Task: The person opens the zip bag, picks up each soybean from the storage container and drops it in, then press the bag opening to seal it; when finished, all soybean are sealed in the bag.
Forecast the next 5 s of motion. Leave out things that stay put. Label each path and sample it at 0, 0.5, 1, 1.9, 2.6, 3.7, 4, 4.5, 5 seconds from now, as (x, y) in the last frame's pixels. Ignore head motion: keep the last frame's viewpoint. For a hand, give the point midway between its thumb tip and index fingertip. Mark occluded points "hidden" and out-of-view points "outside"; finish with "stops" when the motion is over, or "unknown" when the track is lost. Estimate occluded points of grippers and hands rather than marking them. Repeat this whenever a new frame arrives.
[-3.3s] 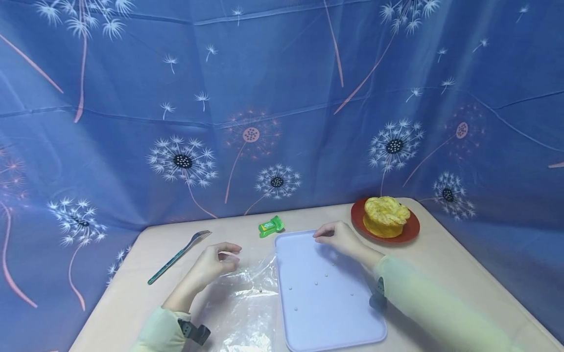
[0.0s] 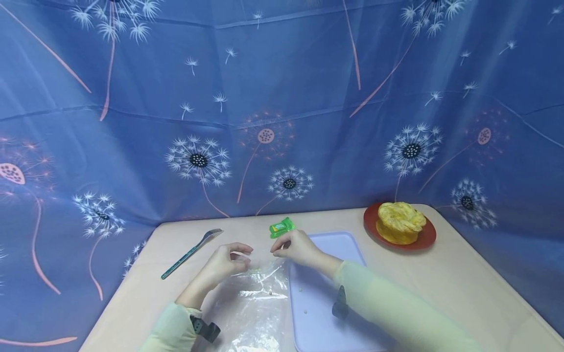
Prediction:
soybean: hidden hidden hidden (342, 266) (332, 258) (274, 255) hidden hidden hidden
right hand: (277, 255) (298, 248) (325, 259) (349, 271) (339, 262) (280, 259) (280, 259) (298, 263) (304, 290)

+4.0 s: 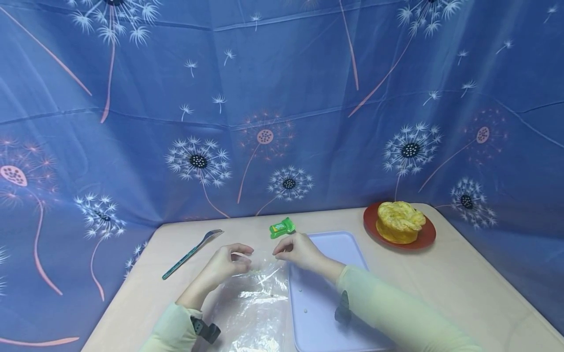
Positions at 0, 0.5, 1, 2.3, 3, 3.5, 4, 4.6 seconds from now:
soybean: (301, 290) (301, 290) (301, 290) (291, 268) (269, 254) (269, 254) hidden hidden
right hand: (279, 258) (298, 263) (303, 290) (297, 272) (275, 257) (274, 257) (288, 253) (327, 262)

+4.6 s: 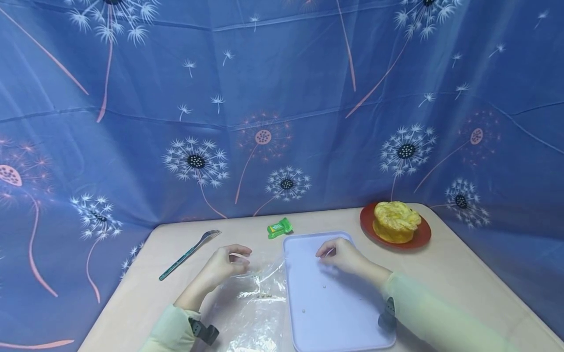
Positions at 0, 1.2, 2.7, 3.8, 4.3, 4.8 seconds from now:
soybean: (334, 279) (332, 276) (269, 257) hidden hidden hidden
right hand: (325, 261) (338, 279) (275, 261) (323, 279) (328, 289) (329, 286)

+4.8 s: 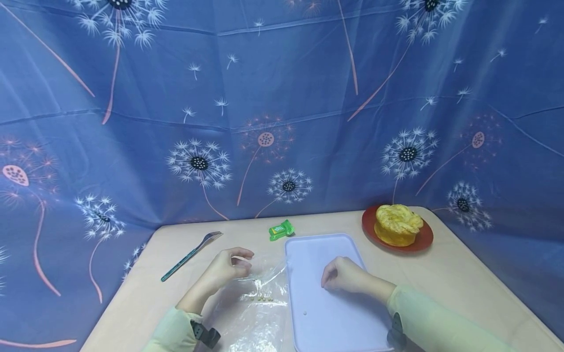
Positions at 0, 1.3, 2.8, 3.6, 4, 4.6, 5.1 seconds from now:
soybean: (323, 286) (272, 260) hidden hidden hidden hidden hidden
soybean: (305, 313) (305, 313) (305, 313) (304, 313) (304, 312) (292, 280) (275, 259)
right hand: (331, 289) (278, 263) (311, 304) (309, 316) (310, 316) (299, 285) (280, 261)

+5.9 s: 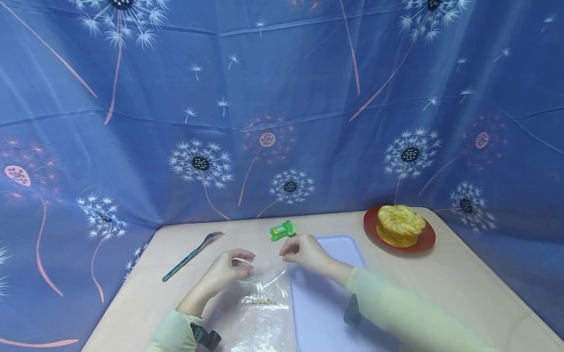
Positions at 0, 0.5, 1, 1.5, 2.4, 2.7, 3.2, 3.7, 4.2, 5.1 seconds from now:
soybean: hidden hidden (364, 303) (364, 303) (362, 301) (355, 296) (324, 270) (281, 262) (266, 263) hidden
right hand: (287, 259) (322, 261) (355, 280) (369, 299) (370, 305) (362, 296) (331, 273) (288, 267) (272, 267) (288, 263)

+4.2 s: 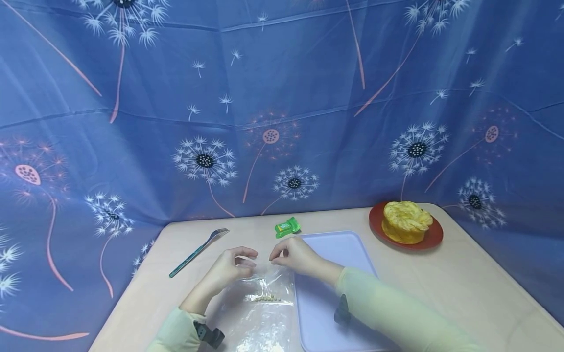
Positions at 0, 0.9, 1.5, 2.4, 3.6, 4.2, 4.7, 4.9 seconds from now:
left hand: (259, 266) (258, 265) (246, 256) (265, 247) (276, 258) (259, 258) (235, 257) (230, 258)
right hand: (276, 264) (292, 261) (290, 256) (284, 255) (285, 256) (289, 256) stops

